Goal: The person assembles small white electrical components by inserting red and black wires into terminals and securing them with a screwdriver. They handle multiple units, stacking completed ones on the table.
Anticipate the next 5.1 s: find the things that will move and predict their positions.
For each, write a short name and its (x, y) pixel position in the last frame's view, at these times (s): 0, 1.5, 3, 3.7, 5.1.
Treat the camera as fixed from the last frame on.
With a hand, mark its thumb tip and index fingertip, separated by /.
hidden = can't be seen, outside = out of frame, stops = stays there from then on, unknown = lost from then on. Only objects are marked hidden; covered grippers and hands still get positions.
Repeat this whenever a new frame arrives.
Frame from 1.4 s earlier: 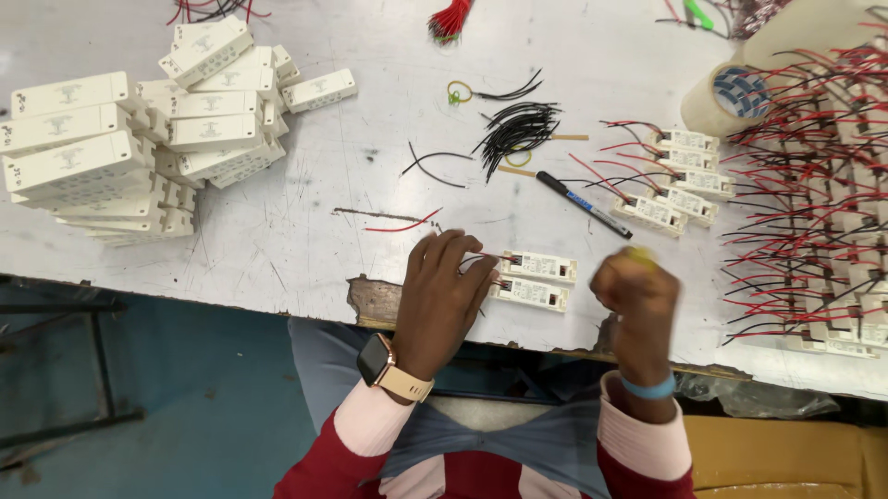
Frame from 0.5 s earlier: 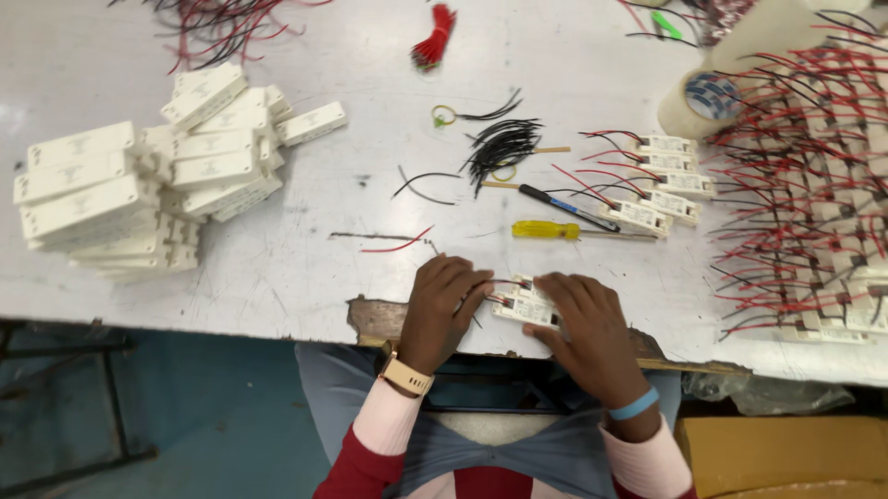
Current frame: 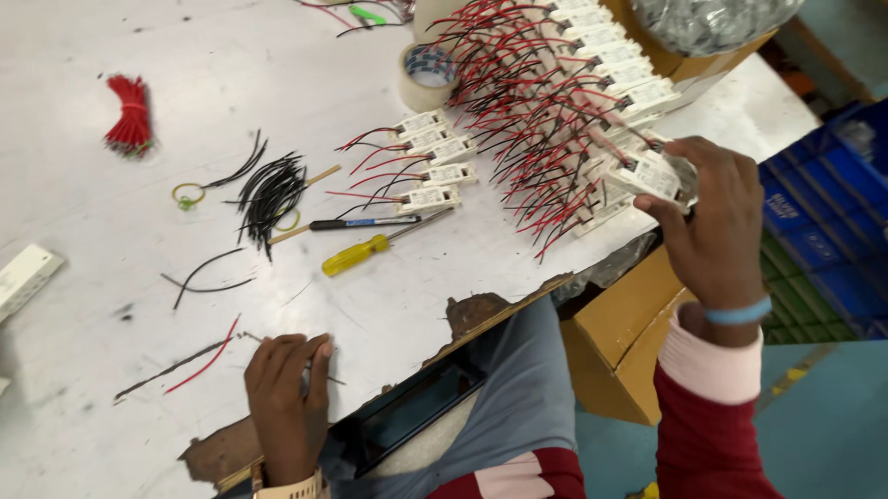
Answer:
pair of wired white modules: (647, 176) (601, 175) stops
short red wire: (208, 362) (208, 362) (186, 335) (150, 377) (150, 377)
left hand: (327, 348)/(321, 342) (327, 349)/(320, 341) (191, 333)/(141, 302) (115, 265)/(114, 240) outside
right hand: (630, 200)/(663, 155) (621, 219)/(625, 196) (322, 335)/(319, 326) (315, 337)/(313, 326) (317, 327)/(315, 316)

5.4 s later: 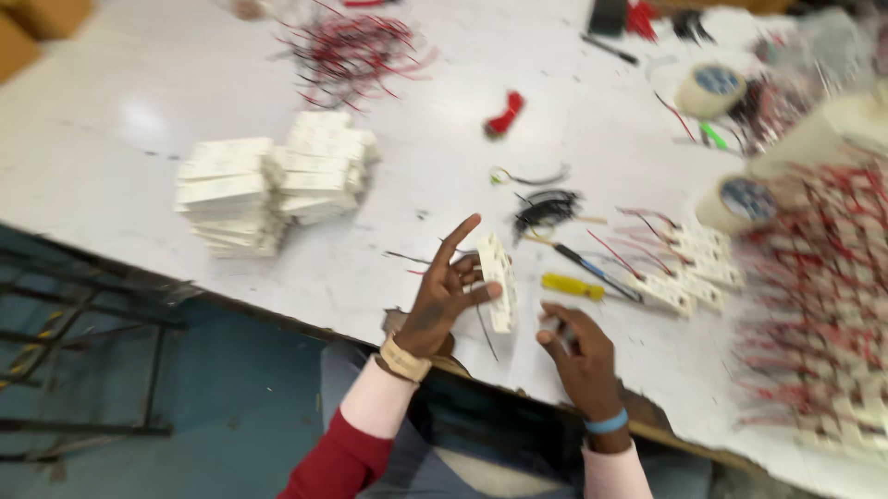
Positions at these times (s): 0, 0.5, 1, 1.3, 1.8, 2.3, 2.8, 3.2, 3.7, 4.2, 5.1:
white driver module: (493, 270) (524, 318) (517, 319) (517, 318) (541, 315) (546, 301) (546, 301) (548, 296) (543, 295) (535, 286) (535, 286)
white driver module: (501, 297) (519, 339) (516, 339) (515, 338) (538, 335) (543, 320) (543, 320) (544, 315) stops
white driver module: hidden hidden hidden (321, 160) (483, 305) (513, 337) (534, 340) (539, 335) (541, 335) (535, 330) (535, 330)
white driver module: hidden hidden hidden (334, 175) (480, 331) (513, 359) (553, 383) (602, 391) (565, 359) (538, 353) (538, 353)
short black wire: (474, 246) (474, 246) (474, 246) (474, 246) (474, 246) (474, 246) (474, 246) (474, 246) (474, 246) (474, 246) (508, 265)
short black wire: (462, 249) (462, 249) (462, 249) (462, 249) (462, 249) (462, 249) (462, 249) (462, 249) (462, 249) (462, 249) (503, 269)
left hand: (497, 293)/(478, 221) (503, 351)/(506, 292) (318, 185)/(329, 151) (324, 189)/(338, 165) (474, 353)/(476, 290) (499, 380)/(500, 316) (504, 348)/(513, 313) (525, 354)/(543, 293) (532, 363)/(534, 294) (530, 331)/(526, 273) (508, 270)/(511, 262)
right hand: (535, 333)/(545, 303) (520, 362)/(542, 307) (517, 356)/(527, 305) (517, 357)/(526, 305) (526, 350)/(546, 306) (535, 359)/(545, 343) (561, 402)/(566, 384) (571, 396)/(599, 376) (570, 376)/(592, 349) (560, 369)/(578, 332) (588, 311)/(606, 293)

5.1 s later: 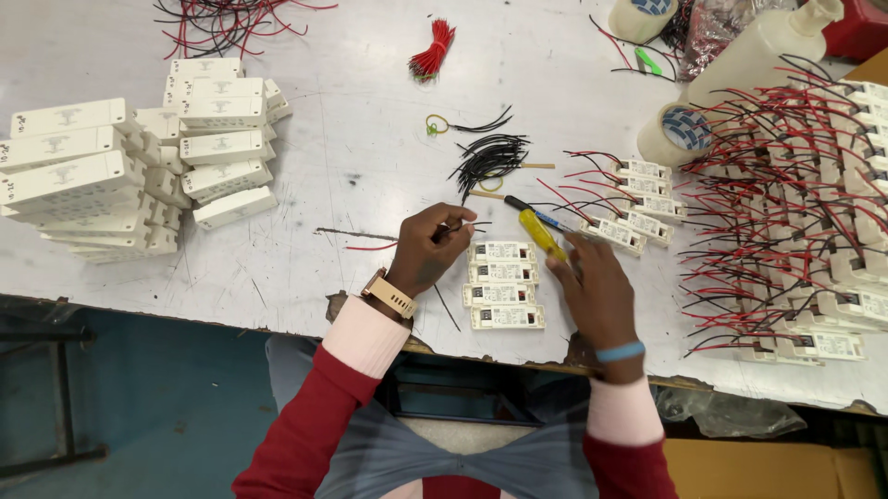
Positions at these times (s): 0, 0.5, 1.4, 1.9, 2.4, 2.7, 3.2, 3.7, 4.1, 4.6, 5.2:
yellow-handled screwdriver: (552, 249) (641, 240) (550, 187) (543, 195) (581, 201) (565, 216) (556, 216) (553, 215) (550, 222) (551, 222) (596, 205)
short black wire: (469, 225) (474, 232) (472, 239) (473, 246) (452, 236) stops
short black wire: (463, 229) (468, 234) (460, 241) (460, 249) (447, 244) (460, 261) (468, 269) (469, 268) (472, 267) (480, 266) (459, 269)
short red wire: (372, 248) (372, 248) (372, 248) (372, 248) (372, 248) (372, 248) (372, 248) (372, 248) (372, 248) (372, 248) (408, 233)
left hand: (470, 230)/(471, 221) (476, 243)/(472, 233) (478, 247)/(472, 243) (481, 253)/(476, 246) (454, 245)/(451, 240) (464, 267)/(464, 258) (473, 273)/(469, 268) (474, 272)/(470, 269) (475, 273)/(471, 269) (482, 276)/(477, 272) (408, 232)/(399, 234)
right hand: (555, 262)/(570, 241) (657, 210)/(628, 225) (522, 159)/(540, 197) (505, 175)/(525, 206) (597, 163)/(580, 208) (565, 182)/(561, 219) (535, 190)/(539, 229) (526, 194)/(539, 230) (516, 210)/(538, 241) (516, 213)/(536, 241) (618, 163)/(594, 205)

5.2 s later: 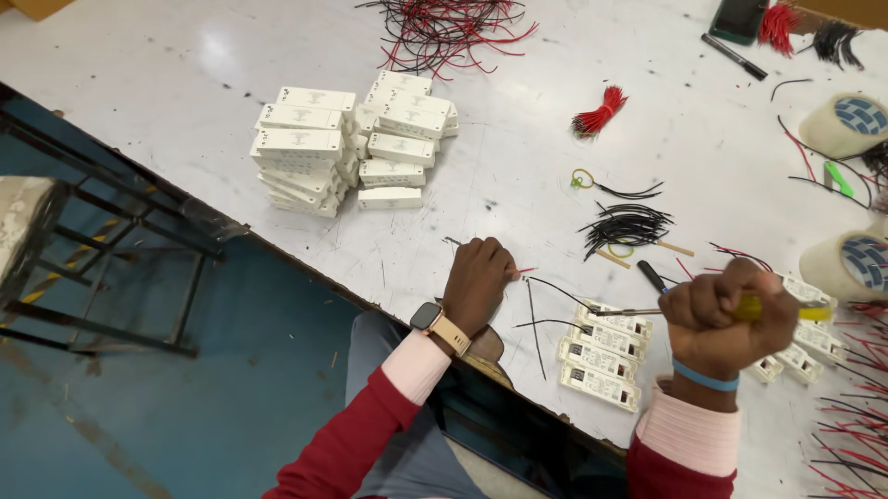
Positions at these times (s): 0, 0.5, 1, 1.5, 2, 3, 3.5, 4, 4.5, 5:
yellow-handled screwdriver: (735, 310) (684, 284) (696, 287) (680, 279) (699, 290) (681, 369) (688, 370) (706, 384) (716, 377) (717, 379)
short red wire: (519, 272) (581, 304) (582, 307) (587, 303) (586, 302) (587, 304) (602, 311) stops
left hand: (517, 271)/(509, 270) (570, 307)/(569, 295) (572, 309)/(573, 303) (577, 310)/(577, 301) (579, 299)/(576, 293) (578, 305)/(585, 302) (588, 268)/(607, 256) (680, 267)/(695, 265) (655, 202)/(670, 199) (643, 213)/(659, 214)
right hand: (777, 275)/(731, 309) (693, 248)/(671, 278) (668, 254)/(669, 289) (651, 257)/(658, 284) (728, 258)/(698, 282) (648, 353)/(676, 346) (655, 351)/(681, 342) (670, 362)/(697, 354) (676, 355)/(704, 350) (676, 357)/(705, 353)

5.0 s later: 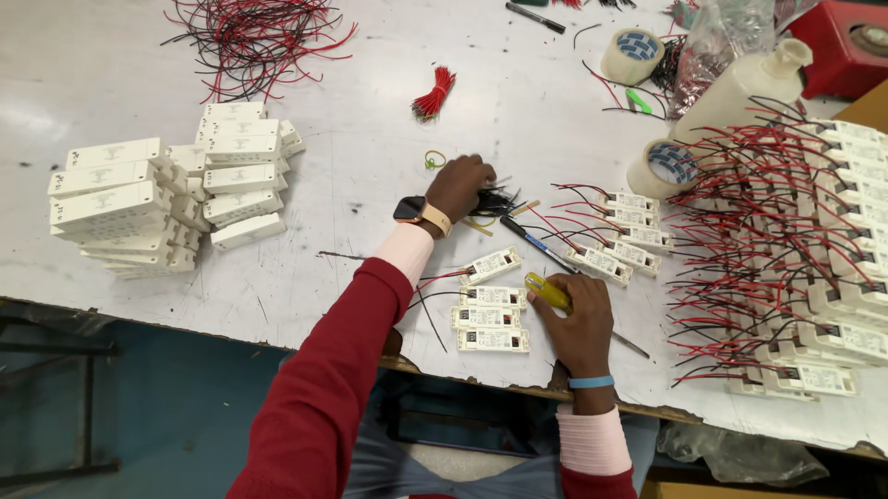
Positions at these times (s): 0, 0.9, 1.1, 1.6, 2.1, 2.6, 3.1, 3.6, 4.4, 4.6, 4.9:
yellow-handled screwdriver: (565, 302) (561, 303) (561, 305) (562, 307) (613, 280) (517, 239) (522, 239) (586, 345) (587, 330) (591, 335) (590, 339)
short black wire: hidden hidden (482, 175) (455, 252) (433, 278) (442, 292) (445, 290) hidden hidden hidden hidden
bundle of red wires: (434, 93) (434, 93) (434, 93) (434, 93) (434, 93) (434, 93) (434, 93) (434, 93) (433, 107) (414, 149) (389, 176)
left hand: (478, 182)/(491, 179) (478, 200)/(475, 196) (466, 177)/(467, 175) (436, 259)/(443, 251) (427, 278)/(424, 275) (442, 294)/(439, 291) (440, 289)/(438, 286) (458, 228)/(458, 221) (426, 120)/(425, 122) (394, 169)/(393, 170) (368, 161)/(371, 154)
right hand: (531, 296)/(550, 284) (529, 297)/(548, 284) (532, 297)/(549, 286) (534, 302)/(552, 289) (590, 272)/(599, 283) (519, 216)/(518, 251) (534, 218)/(520, 252) (550, 328)/(576, 338) (551, 318)/(574, 326) (554, 322)/(576, 328) (555, 324)/(578, 329)

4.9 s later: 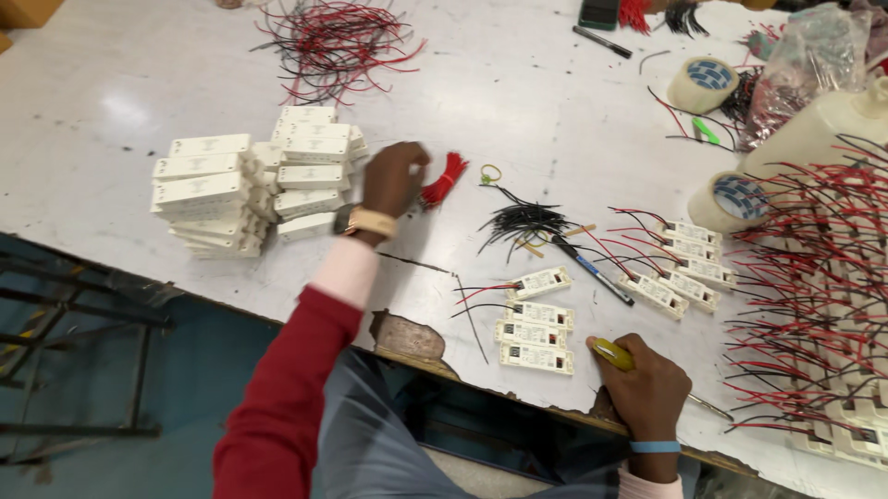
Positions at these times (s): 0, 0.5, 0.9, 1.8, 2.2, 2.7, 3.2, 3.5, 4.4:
yellow-handled screwdriver: (630, 363) (623, 367) (596, 344) stops
bundle of red wires: (443, 182) (449, 182) (449, 209) (439, 205) (438, 209) (432, 223) (429, 213) stops
left hand: (424, 165)/(428, 160) (450, 185)/(455, 187) (446, 189)/(447, 186) (432, 167)/(431, 169) (424, 147)/(423, 153) (313, 141)/(318, 144) (423, 200)/(416, 193) (427, 210)/(418, 197) (420, 209)/(418, 201)
right hand: (593, 344)/(617, 352) (588, 344)/(611, 349) (591, 354)/(615, 322) (457, 237)/(467, 223) (449, 219)/(454, 215) (747, 147)/(623, 85) (459, 213)/(456, 205) (449, 203)/(444, 202) (473, 197)/(462, 196)

